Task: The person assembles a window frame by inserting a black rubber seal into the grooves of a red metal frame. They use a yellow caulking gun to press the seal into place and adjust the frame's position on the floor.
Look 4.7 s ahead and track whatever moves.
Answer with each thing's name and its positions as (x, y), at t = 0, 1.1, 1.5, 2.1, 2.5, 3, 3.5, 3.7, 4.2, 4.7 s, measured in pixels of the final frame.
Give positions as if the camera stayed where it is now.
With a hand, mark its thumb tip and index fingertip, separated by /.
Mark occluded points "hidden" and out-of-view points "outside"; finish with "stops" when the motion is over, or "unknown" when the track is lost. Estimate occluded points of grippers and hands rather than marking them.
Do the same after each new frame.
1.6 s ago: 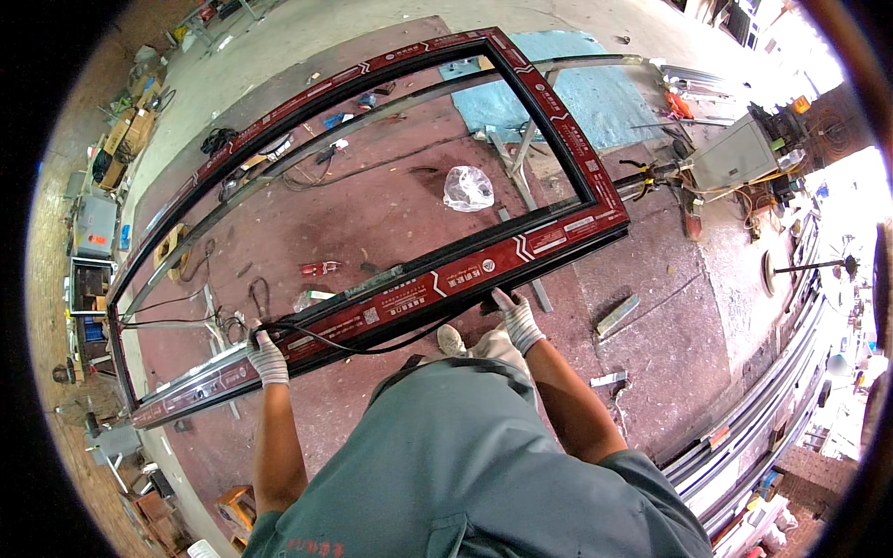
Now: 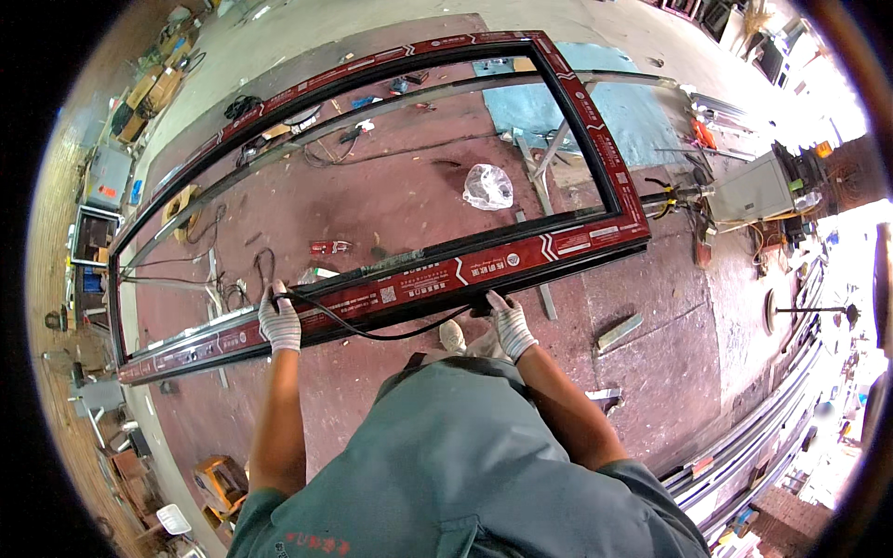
black rubber seal strip: (360, 333) (340, 336) (337, 333) (326, 334) (320, 331) (319, 331) (317, 326) (311, 328) (239, 336) (184, 380)
left hand: (276, 284)/(281, 291) (285, 311)/(283, 311) (284, 304)/(283, 306) (279, 301)/(280, 305) (279, 299)/(280, 302) (279, 298)/(281, 303) (279, 297)/(281, 304) (275, 300)/(274, 303) (171, 329)/(169, 326) (121, 362)/(132, 357)
right hand: (491, 293)/(490, 293) (472, 300)/(466, 299) (471, 301)/(465, 300) (449, 312)/(446, 312) (436, 316)/(435, 316) (415, 320)/(419, 319) (403, 321)/(407, 323) (401, 324)/(406, 325) (409, 321)/(413, 320) (419, 316)/(415, 315)

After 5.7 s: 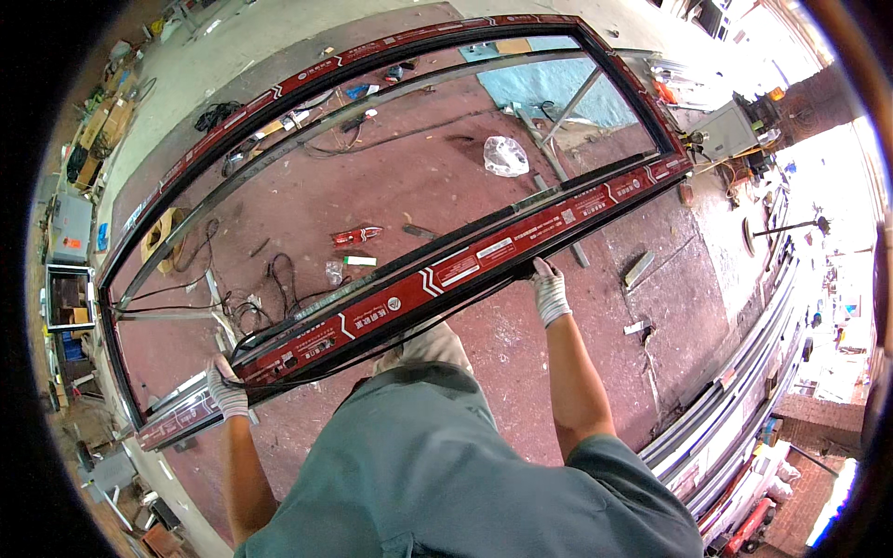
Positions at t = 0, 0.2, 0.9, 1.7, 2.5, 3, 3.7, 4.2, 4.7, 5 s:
black rubber seal strip: (314, 377) (298, 381) (288, 385) (287, 386) (296, 385) (304, 381) (266, 385) (230, 402) (157, 413) (112, 433)
left hand: (218, 357)/(221, 358) (218, 356)/(222, 356) (186, 376)/(203, 367) (205, 368)/(215, 369) (207, 366)/(211, 365) (206, 363)/(212, 362) (207, 367)/(212, 360) (213, 372)/(212, 376) (122, 447)/(121, 444) (85, 465)/(91, 465)
right hand: (534, 260)/(530, 256) (531, 262)/(526, 260) (514, 271)/(508, 268) (491, 284)/(486, 286) (472, 294)/(465, 296) (567, 246)/(565, 241) (397, 357)/(398, 350) (268, 426)/(256, 406) (274, 322)/(276, 313) (263, 274)/(264, 262)

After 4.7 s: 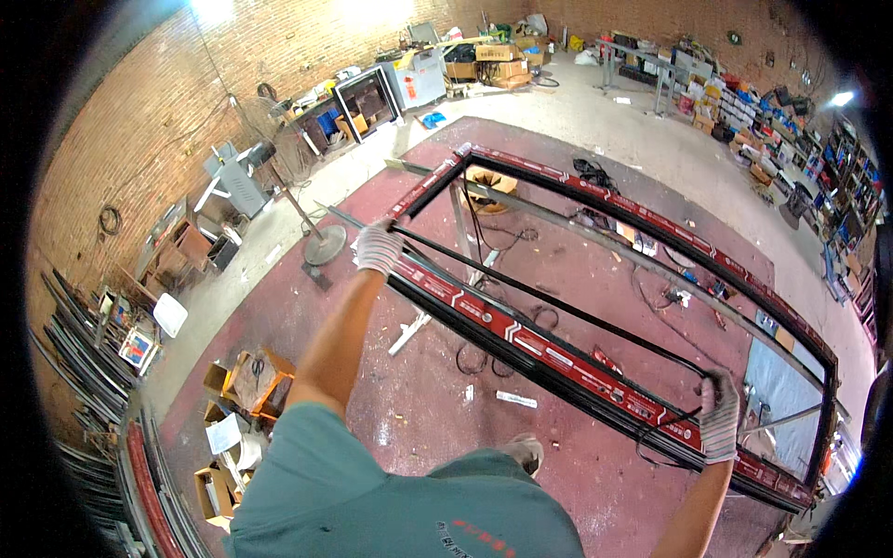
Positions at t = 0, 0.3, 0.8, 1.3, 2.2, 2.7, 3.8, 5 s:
black rubber seal strip: (537, 294) (450, 223) (309, 196) (323, 171) (327, 231) (335, 235) (350, 255) (367, 283)
left hand: (397, 228)/(393, 224) (323, 160)/(320, 170) (291, 161)/(290, 159) (278, 135)/(275, 133) (308, 217)/(319, 222) (314, 219)/(325, 223) (353, 252)/(357, 256) (360, 254)/(361, 255)
right hand: (706, 382)/(705, 379) (717, 358)/(715, 352) (544, 339)/(547, 317) (534, 312)/(535, 298) (445, 323)/(446, 310) (432, 326)/(437, 324) (439, 344)/(443, 342) (443, 382)/(452, 382)

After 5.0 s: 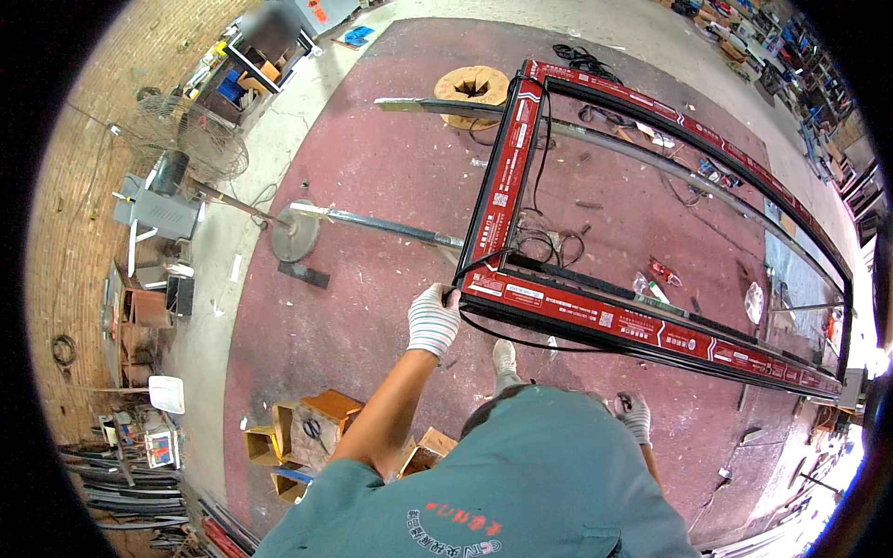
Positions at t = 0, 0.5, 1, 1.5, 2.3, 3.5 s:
black rubber seal strip: (472, 324) (471, 321) (472, 322) (469, 324) (423, 194) (394, 162)
left hand: (454, 293)/(449, 290) (439, 293)/(441, 292) (430, 306)/(426, 293) (437, 285)/(433, 271) (410, 171)/(407, 153) (315, 69)/(323, 84)
right hand: (616, 401)/(621, 396) (616, 395)/(619, 391) (612, 392)/(617, 387) (635, 365)/(633, 362) (632, 356)/(627, 358) (626, 354)/(622, 354)

